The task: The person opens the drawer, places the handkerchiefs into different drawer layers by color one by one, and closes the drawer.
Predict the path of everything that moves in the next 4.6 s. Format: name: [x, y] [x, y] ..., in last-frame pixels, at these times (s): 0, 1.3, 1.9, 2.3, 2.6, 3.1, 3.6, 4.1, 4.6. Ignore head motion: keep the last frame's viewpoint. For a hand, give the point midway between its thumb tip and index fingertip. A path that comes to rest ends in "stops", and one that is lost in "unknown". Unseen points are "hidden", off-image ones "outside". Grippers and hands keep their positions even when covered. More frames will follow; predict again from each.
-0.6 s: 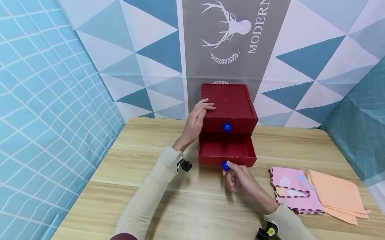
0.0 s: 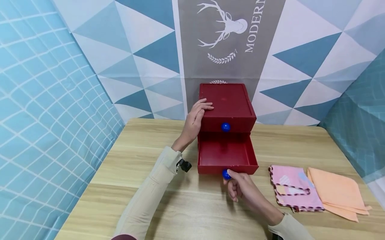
pink handkerchief with striped trim: [295, 188] [295, 188] [295, 188] [295, 188] [295, 188] [295, 188] [295, 188] [292, 186] [284, 180]
right hand: [223, 179] [232, 205] [266, 179] [281, 163] [288, 164] [289, 171] [294, 172] [292, 170] [285, 164]

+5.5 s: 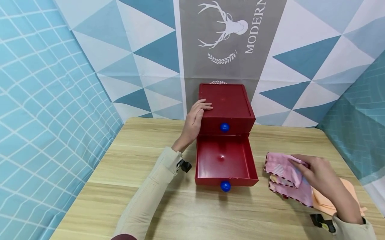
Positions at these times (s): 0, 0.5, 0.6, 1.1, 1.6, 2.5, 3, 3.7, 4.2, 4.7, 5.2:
pink handkerchief with striped trim: [288, 179] [290, 177] [290, 177] [293, 174] [291, 168] [274, 155] [249, 151] [216, 156] [214, 158] [216, 157] [218, 155]
right hand: [290, 161] [294, 160] [295, 160] [301, 159] [301, 155] [292, 146] [268, 146] [227, 150] [222, 150] [227, 145] [227, 151]

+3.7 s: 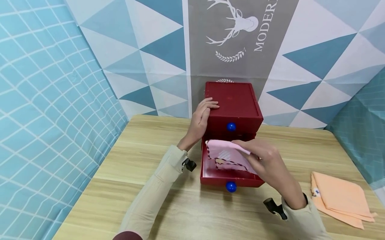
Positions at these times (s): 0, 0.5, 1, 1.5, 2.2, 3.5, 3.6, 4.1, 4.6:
right hand: [234, 150] [229, 150] [234, 145] [234, 151] [221, 214] [216, 187] [216, 187] [216, 187] [217, 182]

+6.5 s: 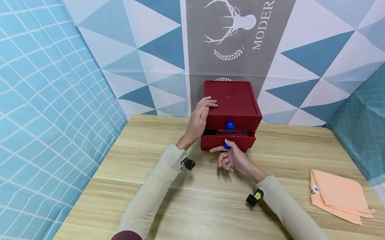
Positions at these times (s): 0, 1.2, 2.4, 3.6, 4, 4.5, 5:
red drawer with blue knob: hidden [225, 148] [225, 148] [226, 157] [227, 161] [229, 171] [227, 175]
right hand: [215, 147] [226, 158] [217, 156] [220, 172] [220, 181] [224, 201] [220, 210]

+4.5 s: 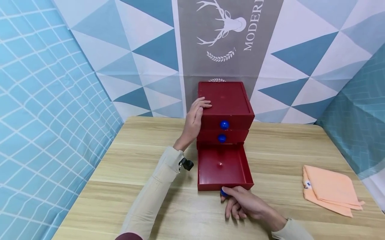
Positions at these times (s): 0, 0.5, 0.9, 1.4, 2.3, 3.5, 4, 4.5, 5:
orange handkerchief: [331, 189] [331, 189] [331, 189] [331, 189] [331, 189] hidden [320, 201] [317, 185] [315, 184]
right hand: [219, 198] [215, 207] [217, 212] [246, 203] [306, 172] unknown

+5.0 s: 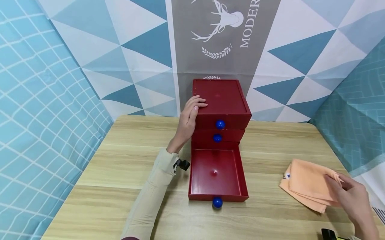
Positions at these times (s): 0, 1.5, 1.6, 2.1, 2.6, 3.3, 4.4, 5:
orange handkerchief: [312, 185] [300, 160] [298, 159] [283, 153] [270, 159] [243, 154] [214, 162] [212, 167]
right hand: [325, 177] [315, 148] [312, 146] [294, 140] [281, 150] [252, 146] [215, 152] [212, 157]

